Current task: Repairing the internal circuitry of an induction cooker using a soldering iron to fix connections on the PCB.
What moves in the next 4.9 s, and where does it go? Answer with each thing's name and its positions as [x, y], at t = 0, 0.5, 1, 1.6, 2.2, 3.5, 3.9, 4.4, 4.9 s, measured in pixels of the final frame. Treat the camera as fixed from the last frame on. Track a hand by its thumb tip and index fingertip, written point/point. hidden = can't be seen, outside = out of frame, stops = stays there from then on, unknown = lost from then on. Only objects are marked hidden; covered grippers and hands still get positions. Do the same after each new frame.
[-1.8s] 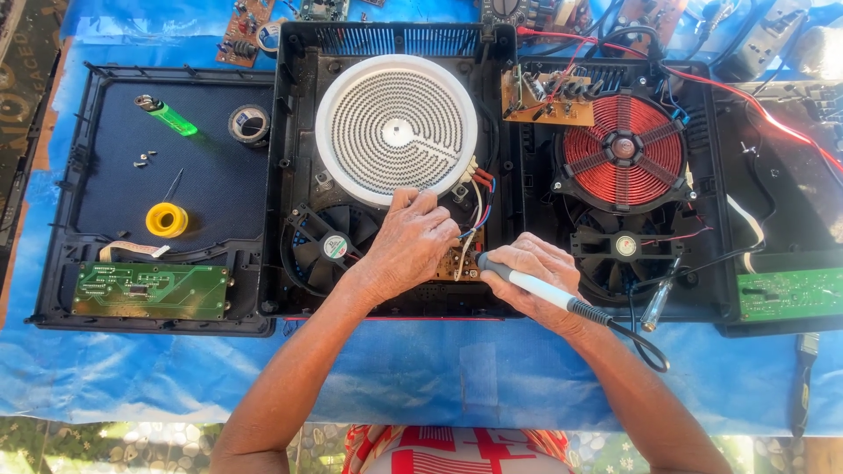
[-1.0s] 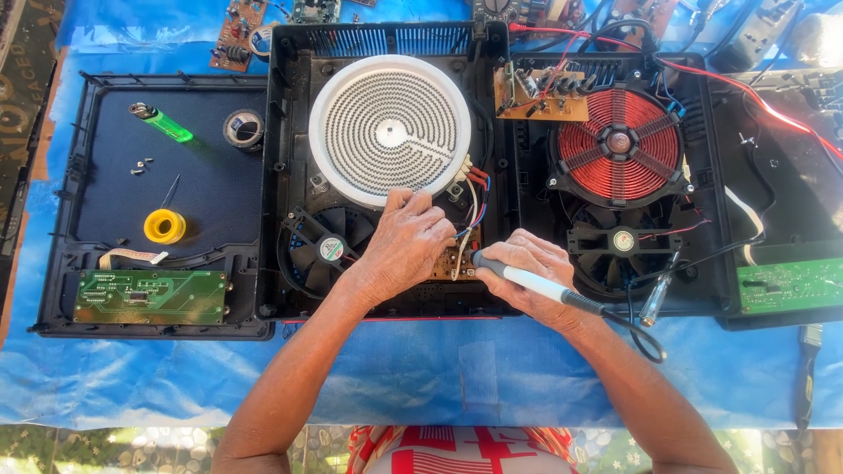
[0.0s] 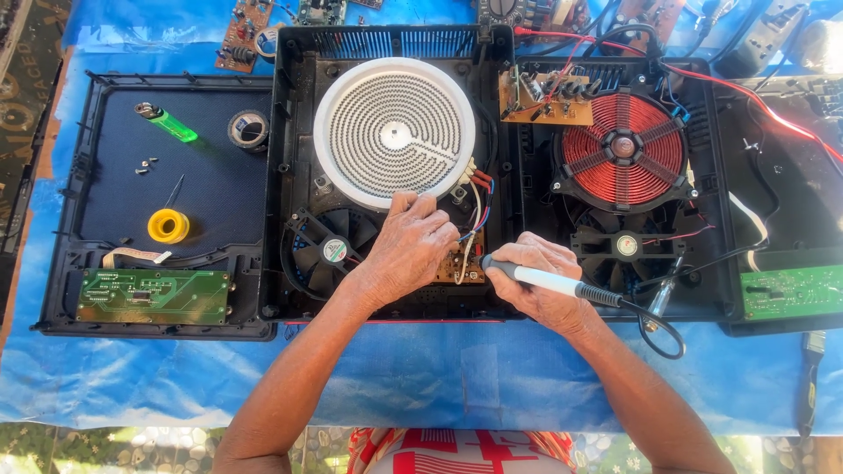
white and grey soldering iron: [540, 278] [542, 269] [547, 257] [543, 253] [577, 295] [509, 284] stops
right hand: [490, 267]/[494, 253] [490, 259]/[494, 248] [493, 252]/[496, 243] [490, 251]/[496, 242] [520, 271]/[522, 274] [471, 269]/[479, 269] stops

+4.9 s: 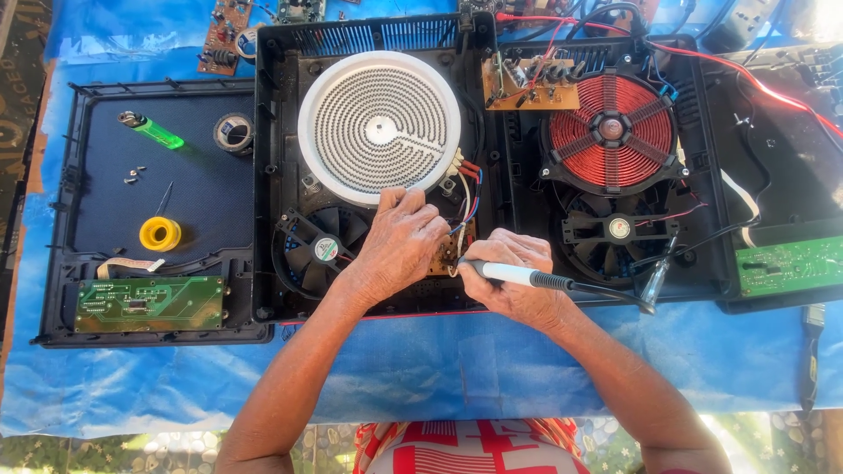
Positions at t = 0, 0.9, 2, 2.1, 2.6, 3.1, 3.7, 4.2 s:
right hand: [460, 257]/[470, 257] [455, 264]/[461, 257] [450, 267]/[456, 258] stops

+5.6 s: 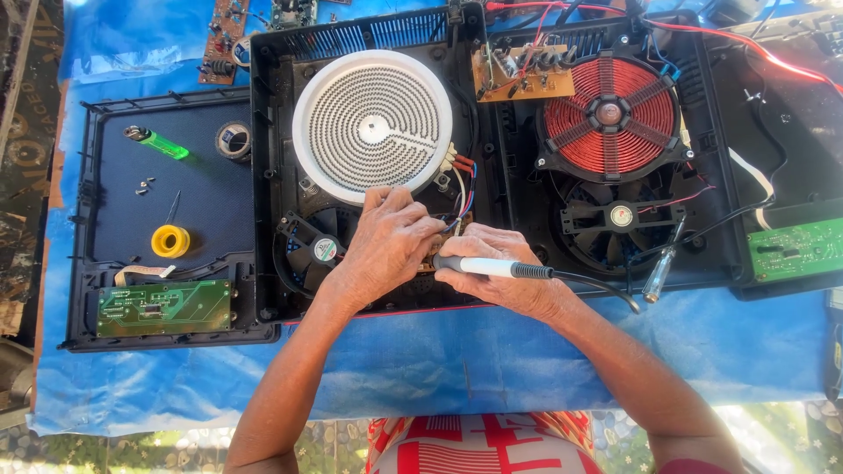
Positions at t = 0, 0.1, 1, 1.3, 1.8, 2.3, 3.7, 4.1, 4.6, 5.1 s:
left hand: [439, 228]/[436, 231] [429, 227]/[432, 225] [386, 255]/[388, 245] [382, 250]/[386, 248] stops

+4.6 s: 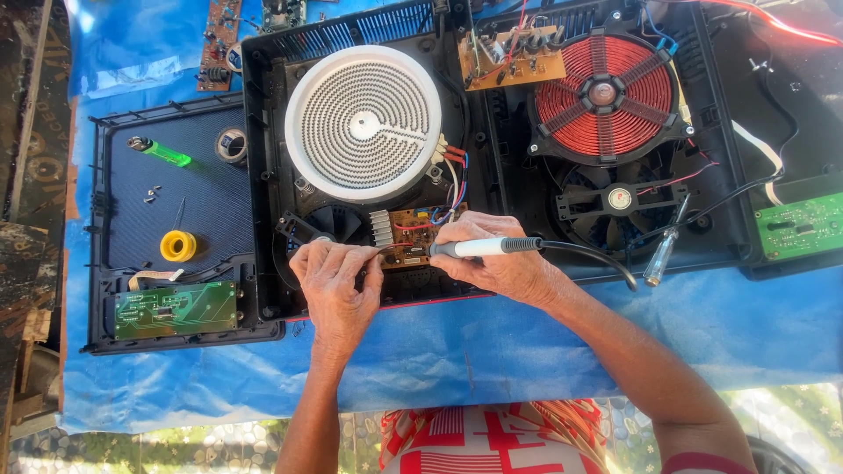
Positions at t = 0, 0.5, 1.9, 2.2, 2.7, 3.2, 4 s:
white and grey soldering iron: [476, 248] [473, 252] [482, 246] [481, 247] [486, 244] [574, 235] [552, 232]
left hand: [374, 249]/[381, 249] [374, 250]/[382, 248] [377, 252]/[384, 249] [373, 249]/[380, 245] [375, 249]/[382, 246] [377, 251]/[384, 250] [405, 261]/[403, 238]
right hand: [434, 256]/[436, 242] [434, 257]/[438, 243] [445, 243]/[452, 242] [445, 242]/[450, 239] [448, 240]/[455, 240] [502, 226]/[508, 232] [506, 224]/[512, 226]

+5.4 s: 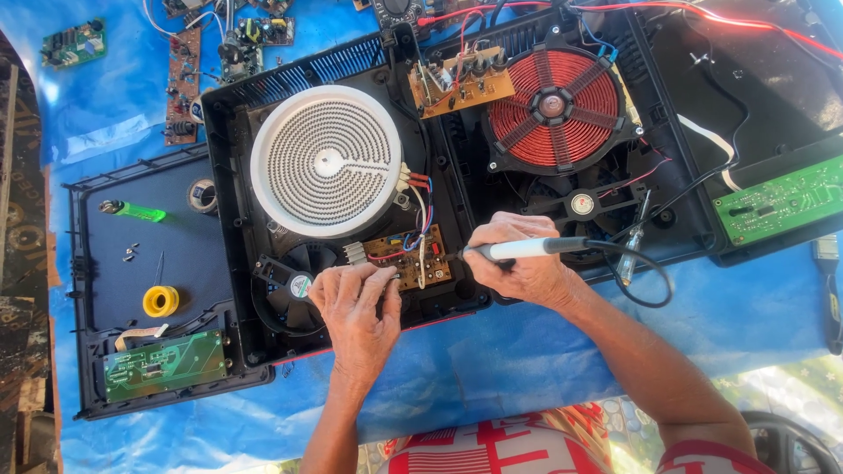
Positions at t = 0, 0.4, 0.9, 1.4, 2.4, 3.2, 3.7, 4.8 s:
white and grey soldering iron: [514, 249] [500, 262] [510, 250] [509, 250] [495, 264] [519, 236] [506, 242] [505, 242]
left hand: [394, 274]/[396, 267] [386, 271]/[389, 266] [358, 278]/[347, 254] [376, 272]/[371, 262] [383, 269]/[384, 270] [388, 273]/[389, 264] [399, 264]/[401, 255] [396, 268]/[399, 259]
right hand: [466, 246]/[473, 247] [453, 260]/[459, 259] [459, 251]/[464, 248] [460, 250]/[465, 247] [453, 260]/[460, 256] [466, 233]/[471, 226] [461, 238]/[465, 228] [459, 240]/[464, 220]

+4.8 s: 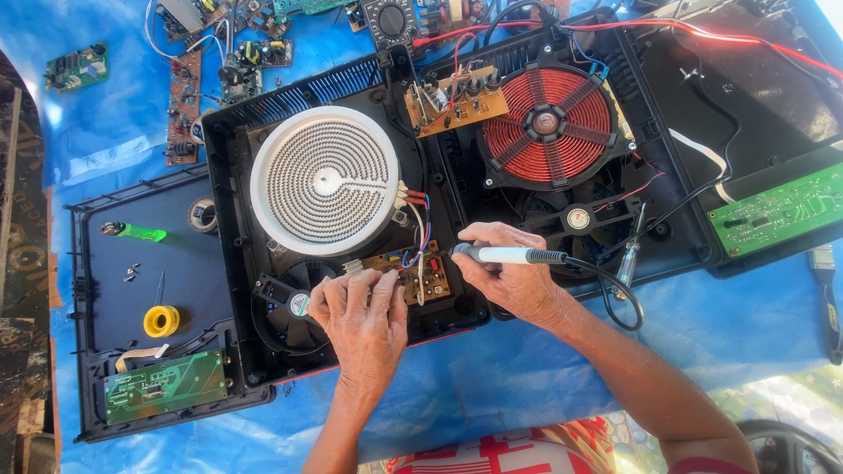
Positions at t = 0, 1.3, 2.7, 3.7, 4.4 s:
right hand: [456, 254]/[460, 234] [460, 257]/[466, 250] stops

